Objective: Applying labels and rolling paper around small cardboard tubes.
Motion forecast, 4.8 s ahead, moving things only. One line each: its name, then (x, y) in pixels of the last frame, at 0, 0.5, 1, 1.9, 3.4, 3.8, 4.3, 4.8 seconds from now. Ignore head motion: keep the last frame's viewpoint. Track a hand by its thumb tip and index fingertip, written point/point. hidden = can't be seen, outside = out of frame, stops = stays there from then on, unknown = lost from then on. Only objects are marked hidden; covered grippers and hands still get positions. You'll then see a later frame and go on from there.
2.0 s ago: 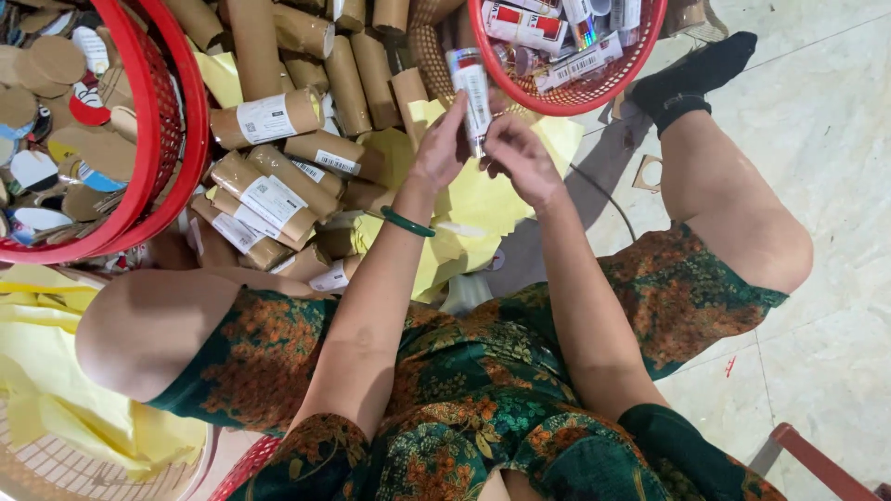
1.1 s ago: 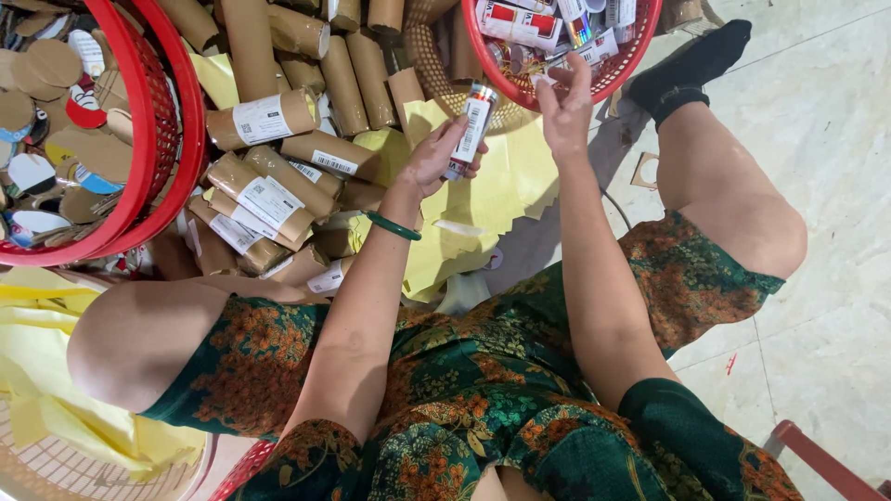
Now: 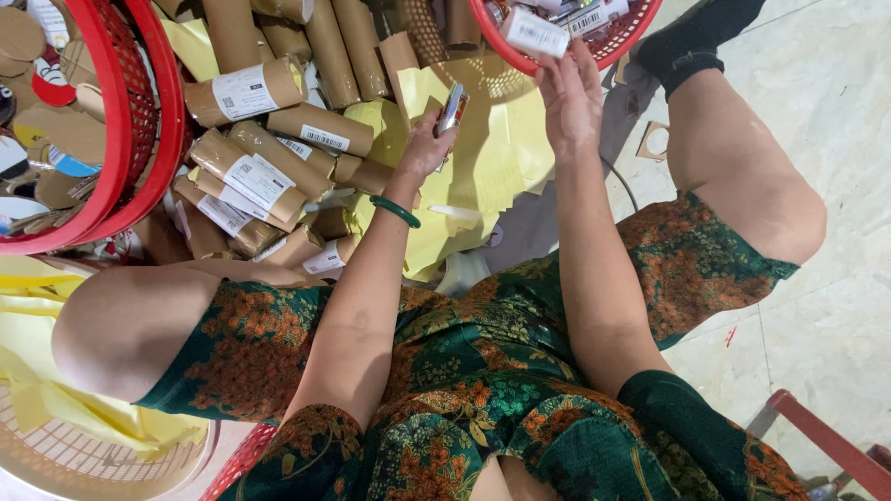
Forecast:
shiny holographic sticker roll: (451, 109) (443, 123) (457, 141) (476, 142) (501, 147) hidden hidden hidden
yellow paper sheet: (490, 132) (490, 132) (489, 123) (475, 111) (467, 132) (468, 127) (462, 143) (491, 117)
left hand: (458, 128)/(447, 112) (453, 141)/(434, 122) (461, 156)/(444, 134) (474, 155)/(466, 131) (484, 205)/(495, 134) (464, 126)/(462, 121) (411, 85)/(416, 75) (477, 105)/(487, 87)
right hand: (569, 60)/(574, 40) (499, 136)/(509, 130) (508, 141)/(510, 137) (493, 156)/(487, 154) (513, 126)/(494, 139) (476, 130)/(479, 111) (488, 143)/(477, 114) (491, 115)/(509, 81)

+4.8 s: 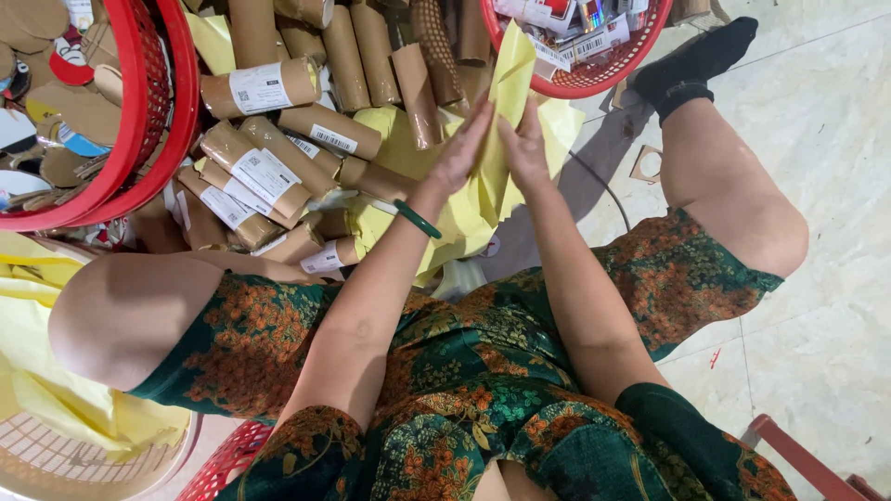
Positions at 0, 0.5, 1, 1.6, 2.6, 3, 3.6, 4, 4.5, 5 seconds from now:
yellow paper sheet: (504, 114) (483, 105) (464, 103) (481, 100) (479, 160) (481, 163) (450, 163) (478, 135) (499, 122) (537, 84)
brown cardboard tube: (416, 92) (416, 92) (416, 92) (416, 92) (416, 92) (416, 92) (416, 92) (416, 92) (417, 91) (449, 118)
left hand: (487, 105)/(496, 90) (487, 107)/(479, 93) (452, 91)/(462, 92) (477, 124)/(455, 89) (502, 181)/(493, 143) (487, 194)/(481, 148) (453, 110)/(465, 113) (438, 101)/(432, 105) (425, 104)/(406, 55) (469, 138)/(456, 82)
right hand: (499, 117)/(517, 85) (484, 114)/(503, 89) (479, 131)/(478, 109) (527, 91)/(508, 89) (508, 128)/(516, 124) (509, 148)/(499, 131) (465, 148)/(441, 111) (479, 130)/(469, 107) (477, 127)/(482, 103) (499, 104)/(505, 96)

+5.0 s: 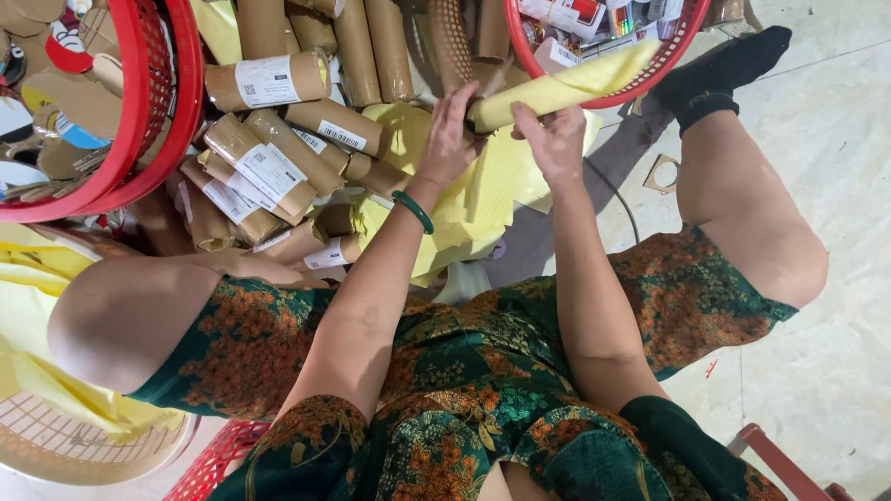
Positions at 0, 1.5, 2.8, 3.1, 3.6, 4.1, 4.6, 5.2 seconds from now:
white shipping label: (557, 56) (557, 56) (562, 60) (579, 48) (496, 93) (489, 92) (485, 90) (497, 97)
yellow paper sheet: (557, 89) (478, 133) hidden hidden hidden hidden hidden hidden
brown cardboard tube: (468, 122) (480, 149) (491, 145) (501, 153) stops
left hand: (481, 140)/(473, 82) (472, 135)/(471, 109) (473, 145)/(456, 104) (519, 126)/(495, 66) (501, 85)/(496, 79) (493, 80)/(482, 83) (491, 78)/(481, 80) (502, 97)/(488, 82)
right hand: (516, 107)/(523, 100) (491, 135)/(488, 125) (552, 85)/(565, 74) (583, 85)/(574, 62) (519, 109)/(520, 107) stops

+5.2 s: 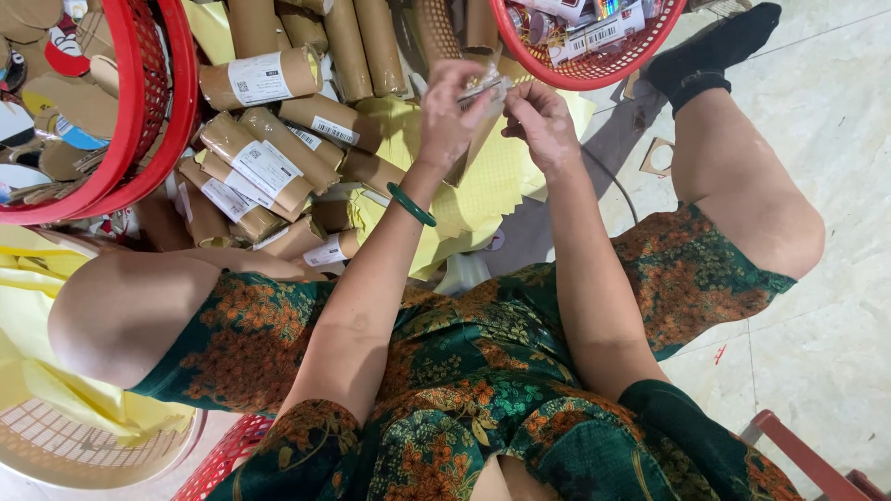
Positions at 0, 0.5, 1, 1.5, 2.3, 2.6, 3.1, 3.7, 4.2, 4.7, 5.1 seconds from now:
white shipping label: (482, 88) (497, 107) (435, 74) (484, 105) (493, 144) (489, 147) (496, 142) (413, 107) (391, 131) (429, 143) (363, 136)
brown cardboard tube: (477, 136) (477, 136) (477, 136) (477, 136) (473, 123) (481, 124) (491, 141) (394, 113) (360, 133) (414, 140) (348, 130)
left hand: (489, 89)/(475, 74) (492, 103)/(488, 100) (396, 67)/(402, 65) (509, 134)/(508, 126) (472, 174)/(471, 129) (468, 179)/(456, 131) (494, 154)/(497, 158) (429, 111)/(425, 107) (440, 136)/(414, 131) (470, 174)/(448, 150) (419, 149)/(409, 155)
right hand: (510, 97)/(510, 101) (506, 110)/(510, 108) (558, 128)/(566, 132) (513, 107)/(505, 106) (507, 157)/(507, 148) (503, 159)/(504, 151) (498, 132)/(495, 119) (448, 112)/(446, 104) (446, 113)/(438, 109) (448, 93)/(451, 80) (451, 64)/(434, 56)

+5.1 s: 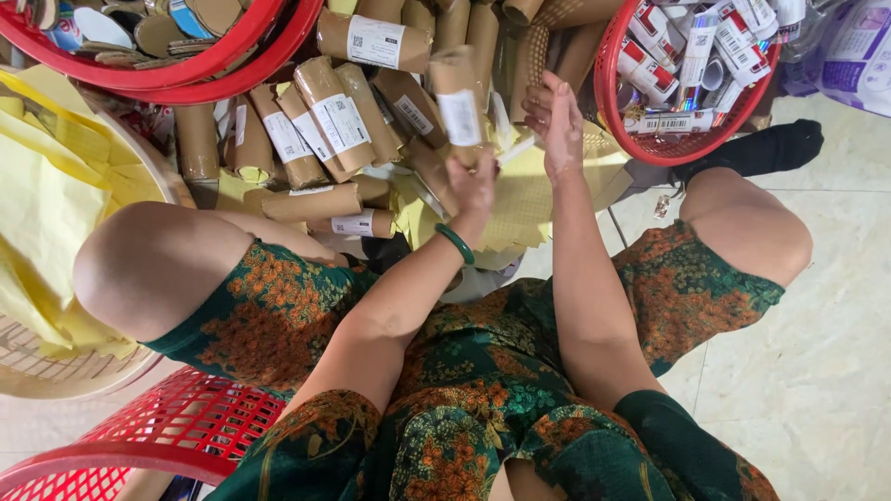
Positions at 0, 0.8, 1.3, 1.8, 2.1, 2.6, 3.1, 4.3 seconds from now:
white shipping label: (461, 117) (371, 107) stops
brown cardboard tube: (459, 106) (370, 102) stops
brown cardboard tube: (528, 70) (528, 70) (531, 138) (507, 111) (492, 103) (505, 104) (513, 111) (513, 111)
red and white sticker pack: hidden hidden hidden hidden hidden (656, 121) (623, 118) (535, 124)
white shipping label: (671, 122) (671, 122) (671, 122) (671, 122) (671, 122) (665, 120) (637, 109) (553, 111)
left hand: (490, 150)/(474, 152) (486, 129)/(482, 119) (511, 152)/(535, 124) (513, 142)/(499, 96) (484, 143)/(492, 121) (538, 124)/(539, 88) (627, 132)/(629, 101) (541, 144)/(539, 127)
right hand: (565, 85)/(545, 74) (541, 122)/(532, 117) (573, 154)/(558, 154) (577, 168)/(572, 168) (595, 136)/(589, 139) (663, 114)/(666, 102) (643, 133)/(648, 122) (615, 120)/(622, 121)

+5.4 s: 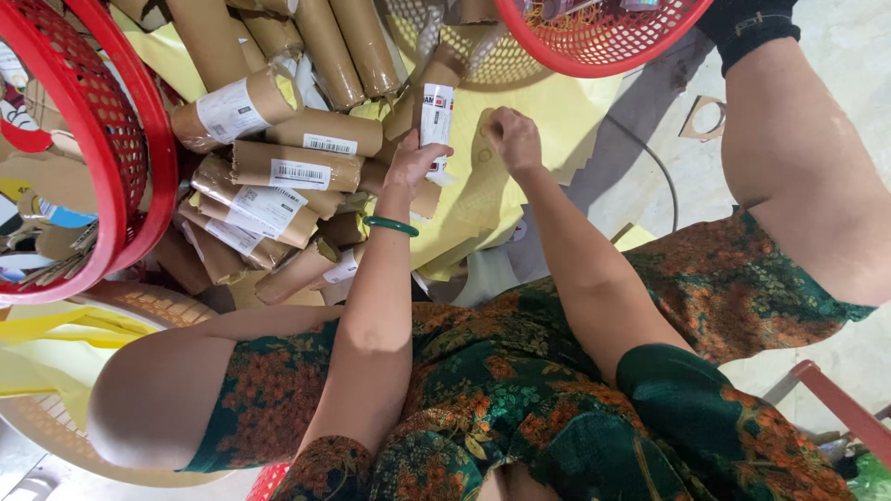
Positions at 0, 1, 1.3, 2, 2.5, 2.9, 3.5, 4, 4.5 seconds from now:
red and white sticker pack: (436, 128) (431, 133) (457, 139) (480, 152) (454, 137) (444, 141) (440, 141) (461, 154) (475, 123)
white shipping label: (436, 117) (427, 111) (455, 118) (479, 125) (581, 25) (572, 41) stops
thin rubber band: (484, 156) (517, 103) (567, 57) hidden hidden hidden hidden hidden hidden
yellow paper sheet: (487, 160) (487, 160) (487, 160) (487, 160) (487, 160) (487, 160) (497, 145) (498, 163) (440, 138)
left hand: (448, 151)/(440, 135) (448, 146)/(448, 129) (482, 158)/(478, 139) (496, 167)/(499, 149) (478, 153)/(471, 140) (461, 155)/(446, 138) (463, 150)/(440, 141) (479, 157)/(459, 145) (492, 129)/(453, 93)
right hand: (487, 131)/(492, 124) (509, 96)/(516, 98) (570, 56)/(571, 59) (489, 144)/(504, 135) (605, 59)/(602, 55) (536, 107)/(540, 110) (516, 165)/(525, 151) (519, 148)/(526, 152) (523, 131)/(506, 107)

